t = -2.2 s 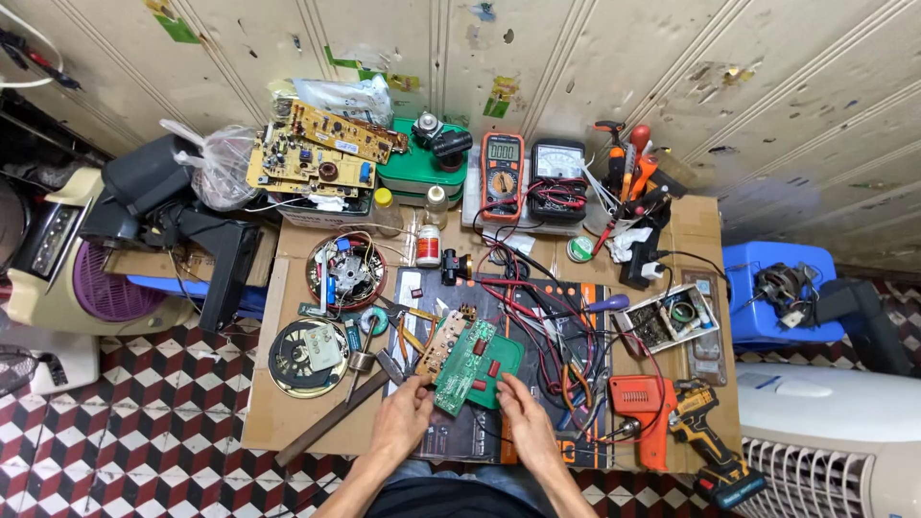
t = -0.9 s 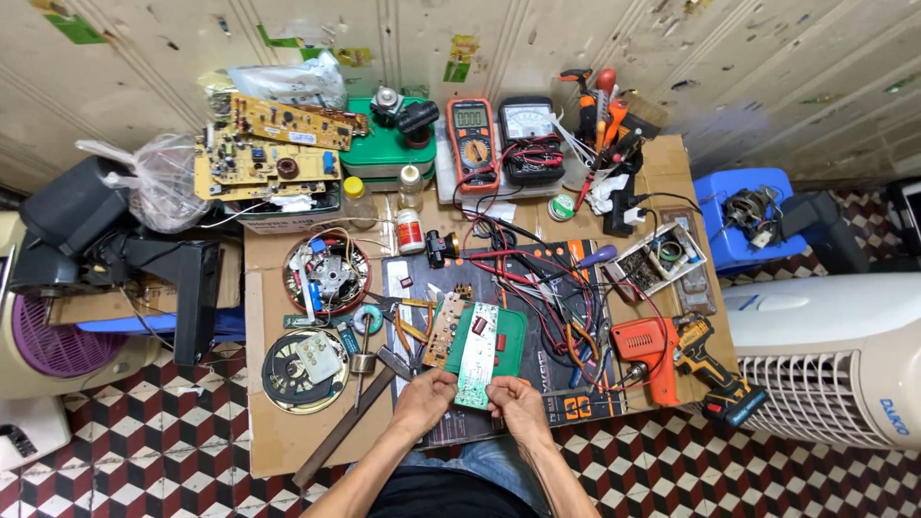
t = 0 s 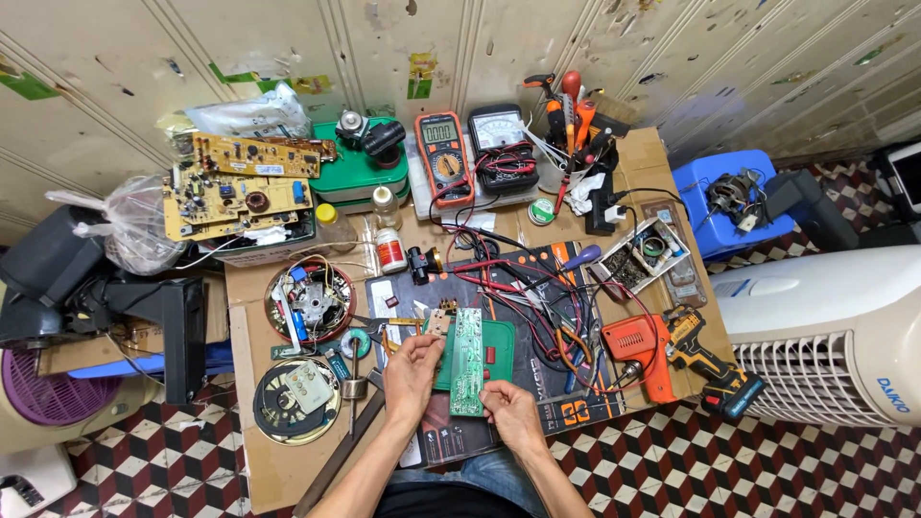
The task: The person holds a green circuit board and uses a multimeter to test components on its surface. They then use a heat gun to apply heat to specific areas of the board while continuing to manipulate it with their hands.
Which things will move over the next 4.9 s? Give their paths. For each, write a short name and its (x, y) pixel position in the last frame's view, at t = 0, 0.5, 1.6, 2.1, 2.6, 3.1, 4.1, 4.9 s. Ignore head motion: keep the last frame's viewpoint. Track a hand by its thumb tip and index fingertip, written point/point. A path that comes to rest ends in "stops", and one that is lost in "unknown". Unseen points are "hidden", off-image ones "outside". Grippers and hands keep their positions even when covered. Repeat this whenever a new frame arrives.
small dark red capacitor: hidden hidden (468, 377) (466, 377) (464, 376) (463, 379) (433, 376) hidden
left hand: (441, 344)/(438, 342) (443, 357)/(443, 343) (461, 379)/(469, 368) (455, 377)/(462, 362) (457, 381)/(464, 365) (449, 379)/(466, 370) (427, 379)/(431, 366) (431, 384)/(434, 380)
right hand: (480, 394)/(477, 395) (479, 390)/(475, 391) (484, 374)/(475, 373) (484, 374)/(474, 369) (482, 375)/(473, 373) (481, 374)/(474, 371) (480, 390)/(488, 401) (478, 400)/(484, 408)

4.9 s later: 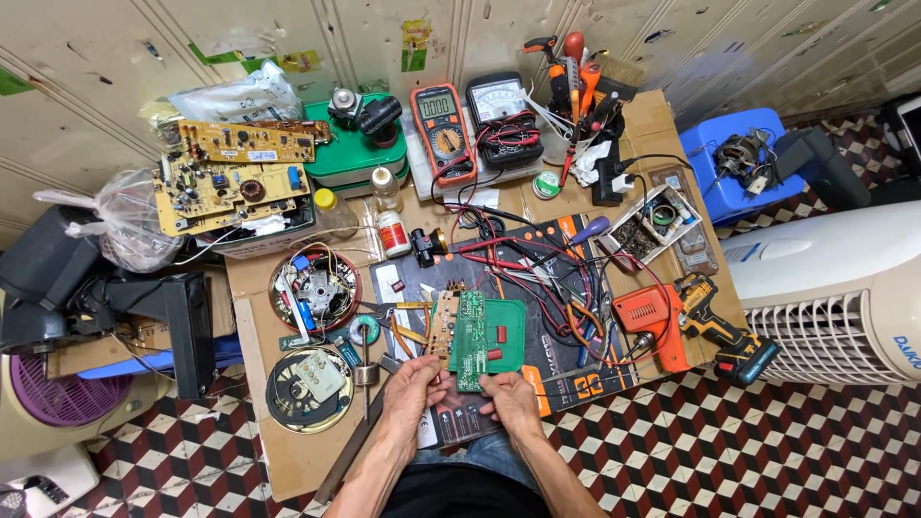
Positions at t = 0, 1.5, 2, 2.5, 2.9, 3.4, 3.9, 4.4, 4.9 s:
long green circuit board with tan component side: (471, 341) (443, 360) (446, 361) (446, 367) (449, 370) (451, 372) (453, 378) stops
left hand: (435, 365)/(438, 360) (450, 332)/(458, 337) (449, 337)/(455, 343) (450, 342)/(456, 350) (451, 346)/(459, 351) (453, 350)/(462, 355) (455, 353)/(462, 358) stops
right hand: (483, 377)/(490, 385) (493, 339)/(491, 310) (489, 336)/(490, 308) (490, 340)/(496, 305) (492, 342)/(495, 306) (492, 345)/(501, 304) (504, 333)/(496, 319) (509, 332)/(502, 335) (509, 331)/(502, 333)

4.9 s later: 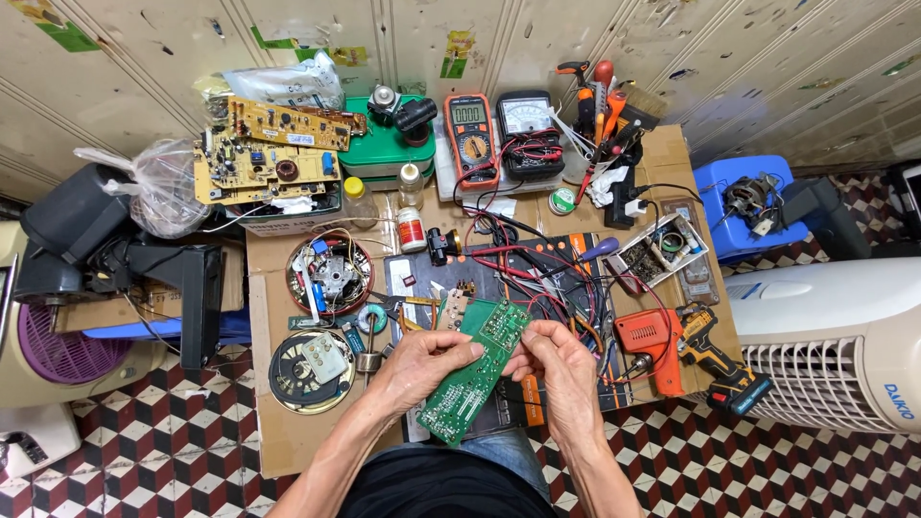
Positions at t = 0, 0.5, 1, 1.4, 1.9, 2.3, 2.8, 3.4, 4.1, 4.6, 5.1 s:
long green circuit board with tan component side: (473, 374) (475, 376) (474, 376) (480, 366) (481, 363) (478, 361) (481, 361) (479, 352) (482, 351) (489, 365) (490, 366)
left hand: (477, 351)/(482, 359) (477, 355)/(482, 361) (477, 355)/(481, 359) (509, 371)/(495, 316) (499, 374)/(491, 318) (495, 369)/(483, 319) (500, 367)/(489, 316) (498, 367)/(497, 324) (496, 358)/(494, 328) (482, 341)/(482, 321) (476, 333)/(487, 319)
right hand: (530, 332)/(522, 333) (529, 332)/(522, 335) (529, 333)/(521, 336) (529, 331)/(522, 333) (532, 330)/(524, 330) (524, 333)/(520, 330) (515, 340)/(518, 330) (528, 333)/(518, 328) (523, 331)/(516, 328) (518, 329)/(508, 320) (514, 330)/(502, 322)

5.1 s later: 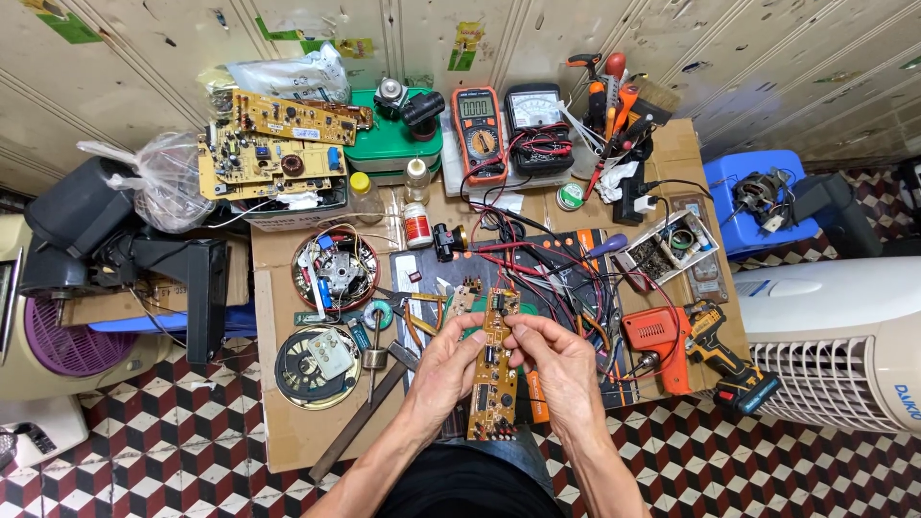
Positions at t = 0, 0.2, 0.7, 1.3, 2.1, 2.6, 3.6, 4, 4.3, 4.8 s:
left hand: (481, 332)/(492, 318) (480, 332)/(493, 321) (479, 335)/(494, 322) (477, 335)/(493, 325) (482, 339)/(496, 331) (480, 339)/(502, 328) (476, 341)/(493, 329) (482, 340)/(500, 331) stops
right hand: (519, 330)/(508, 321) (518, 331)/(507, 321) (519, 332)/(510, 315) (517, 330)/(506, 316) (510, 328)/(506, 323) (514, 328)/(506, 320) (512, 334)/(505, 320) (537, 326)/(538, 312) (527, 328)/(538, 303) (518, 334)/(520, 318)

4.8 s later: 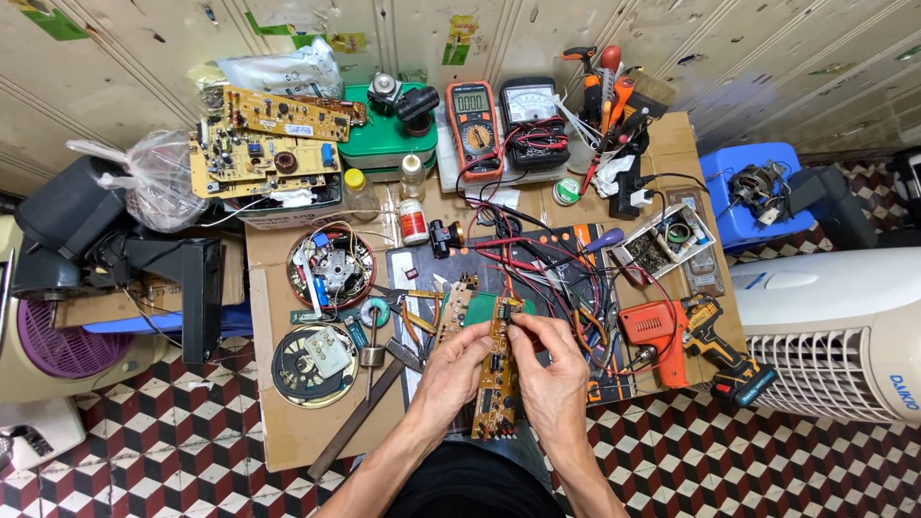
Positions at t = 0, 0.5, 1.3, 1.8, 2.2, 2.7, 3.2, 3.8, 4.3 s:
long green circuit board with tan component side: (498, 368) (505, 344) (510, 350) (494, 371) (489, 372) (491, 375) (493, 374) stops
left hand: (487, 339)/(500, 326) (512, 348)/(515, 309) (530, 359)/(509, 308) (500, 330)/(494, 315) (497, 332)/(495, 323) (499, 333)/(494, 321) (497, 330)/(497, 327) (500, 332)/(500, 327) (486, 322)/(482, 307)
right hand: (516, 331)/(518, 315) (538, 323)/(535, 309) (544, 326)/(532, 308) (522, 326)/(503, 313) (515, 330)/(497, 317) (514, 333)/(492, 319) (517, 335)/(496, 322) (516, 336)/(494, 325) (505, 347)/(492, 327)

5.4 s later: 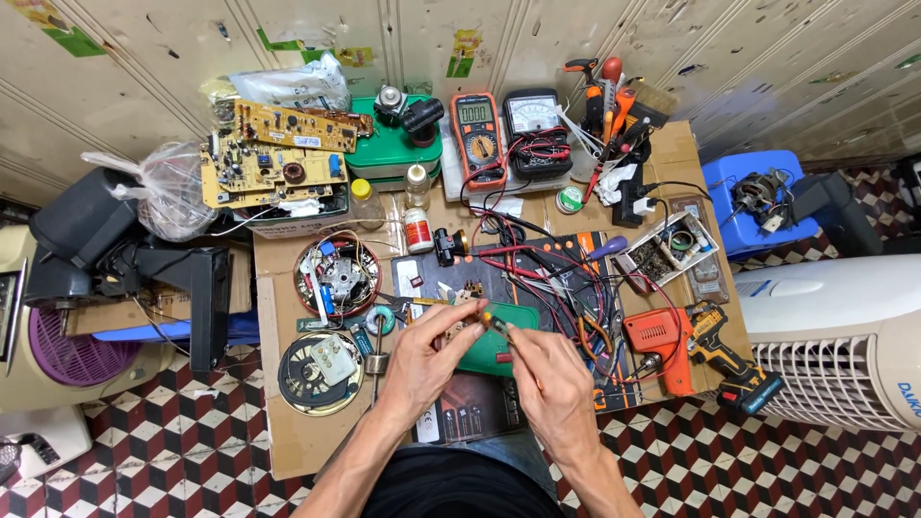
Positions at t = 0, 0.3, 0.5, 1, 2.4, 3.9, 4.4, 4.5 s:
long green circuit board with tan component side: (530, 345) (547, 325) (553, 329) (584, 333) (590, 327) (509, 370) (509, 375) (509, 377)
left hand: (475, 334)/(478, 302) (470, 341)/(474, 309) (475, 345)/(474, 320) (485, 354)/(472, 332) (498, 339)/(509, 316) (490, 333)/(493, 334) (488, 333)/(486, 338) (488, 332)/(485, 339)
right hand: (515, 352)/(511, 325) (531, 354)/(517, 322) (534, 359)/(522, 333) (542, 368)/(522, 349) (546, 363)/(532, 333) (506, 352)/(505, 324) (506, 353)/(509, 332) (504, 354)/(508, 332)

